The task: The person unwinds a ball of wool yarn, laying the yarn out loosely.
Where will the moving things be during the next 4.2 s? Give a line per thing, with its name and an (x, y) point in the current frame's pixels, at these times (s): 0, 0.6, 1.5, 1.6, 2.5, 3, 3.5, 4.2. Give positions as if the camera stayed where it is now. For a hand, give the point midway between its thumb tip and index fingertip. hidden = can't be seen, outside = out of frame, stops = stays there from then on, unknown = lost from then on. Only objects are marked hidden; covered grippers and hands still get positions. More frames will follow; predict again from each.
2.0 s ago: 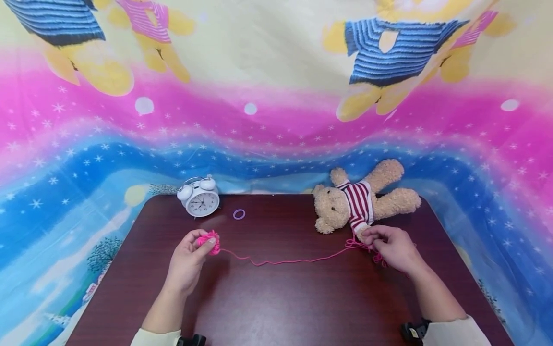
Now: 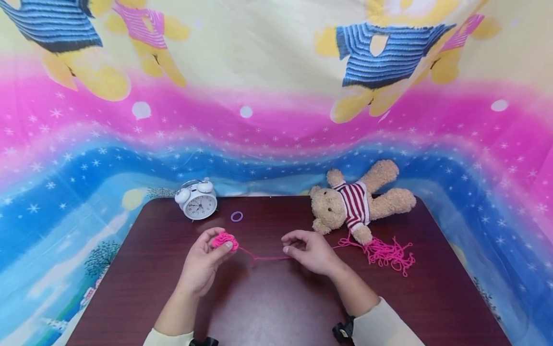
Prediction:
pink yarn ball: (226, 242) (238, 243) (234, 244) (232, 244) (227, 243) (221, 241) (218, 242) (209, 241)
left hand: (224, 237) (236, 238) (232, 239) (231, 239) (225, 238) (216, 237) (213, 237) (205, 236)
right hand: (279, 245) (254, 252) (259, 248) (261, 247) (285, 241) (302, 238) (318, 236) (341, 235)

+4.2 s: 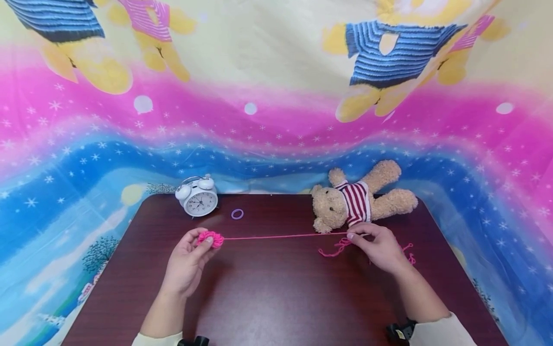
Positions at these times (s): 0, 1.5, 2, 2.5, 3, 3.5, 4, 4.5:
pink yarn ball: (211, 239) (200, 239) (192, 241) (180, 243) (158, 243) (142, 243) (138, 242) (161, 240)
left hand: (206, 234) (192, 236) (183, 237) (170, 238) (148, 240) (131, 239) (129, 239) (152, 237)
right hand: (343, 234) (387, 240) (406, 240) (418, 242) (423, 243) (430, 243) (428, 243) (405, 242)

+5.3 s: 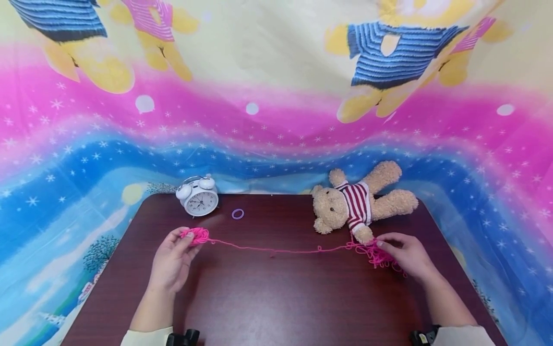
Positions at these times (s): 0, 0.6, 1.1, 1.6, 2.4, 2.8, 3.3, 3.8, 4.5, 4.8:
pink yarn ball: (197, 235) (215, 237) (224, 237) (229, 238) (237, 240) (240, 242) (244, 243) (241, 242) (232, 239) (228, 239)
left hand: (188, 231) (206, 231) (215, 232) (220, 232) (228, 234) (231, 236) (235, 238) (231, 236) (223, 235) (220, 234)
right hand: (372, 240) (360, 236) (339, 233) (318, 234) (285, 243) (266, 248) (256, 251) (260, 250) (275, 246) (282, 245)

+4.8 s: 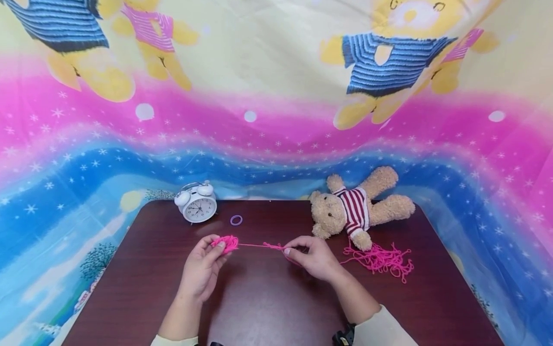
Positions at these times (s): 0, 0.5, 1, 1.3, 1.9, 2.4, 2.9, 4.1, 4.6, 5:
pink yarn ball: (226, 244) (220, 241) (212, 243) (211, 243) (207, 248) (207, 248) (203, 246) (186, 245) (174, 247) (163, 247)
left hand: (218, 239) (211, 239) (204, 240) (203, 241) (200, 240) (197, 240) (191, 240) (173, 241) (161, 242) (149, 243)
right hand: (281, 250) (294, 249) (310, 248) (320, 247) (338, 246) (354, 244) (374, 244) (412, 249) (422, 252) (423, 254)

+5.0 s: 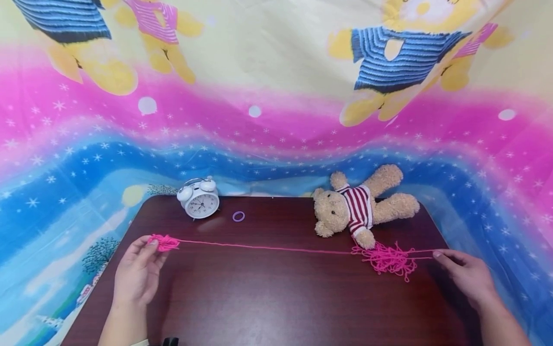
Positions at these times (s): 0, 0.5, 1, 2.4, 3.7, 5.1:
pink yarn ball: (165, 243) (173, 246) (186, 243) (218, 241) (245, 245) (261, 245)
left hand: (151, 239) (159, 240) (174, 239) (206, 235) (233, 239) (249, 238)
right hand: (427, 253) (411, 252) (390, 248) (355, 240) (299, 244) (266, 247)

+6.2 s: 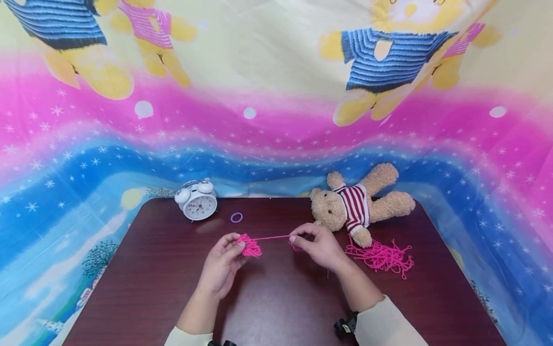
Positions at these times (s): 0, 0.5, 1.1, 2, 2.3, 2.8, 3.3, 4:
pink yarn ball: (250, 246) (244, 246) (236, 246) (225, 244) (220, 246) (213, 245) (207, 247) (200, 250)
left hand: (238, 240) (232, 240) (225, 240) (214, 239) (209, 239) (202, 239) (196, 240) (191, 240)
right hand: (287, 238) (302, 231) (316, 229) (341, 229) (348, 231) (367, 230) (380, 231) (397, 233)

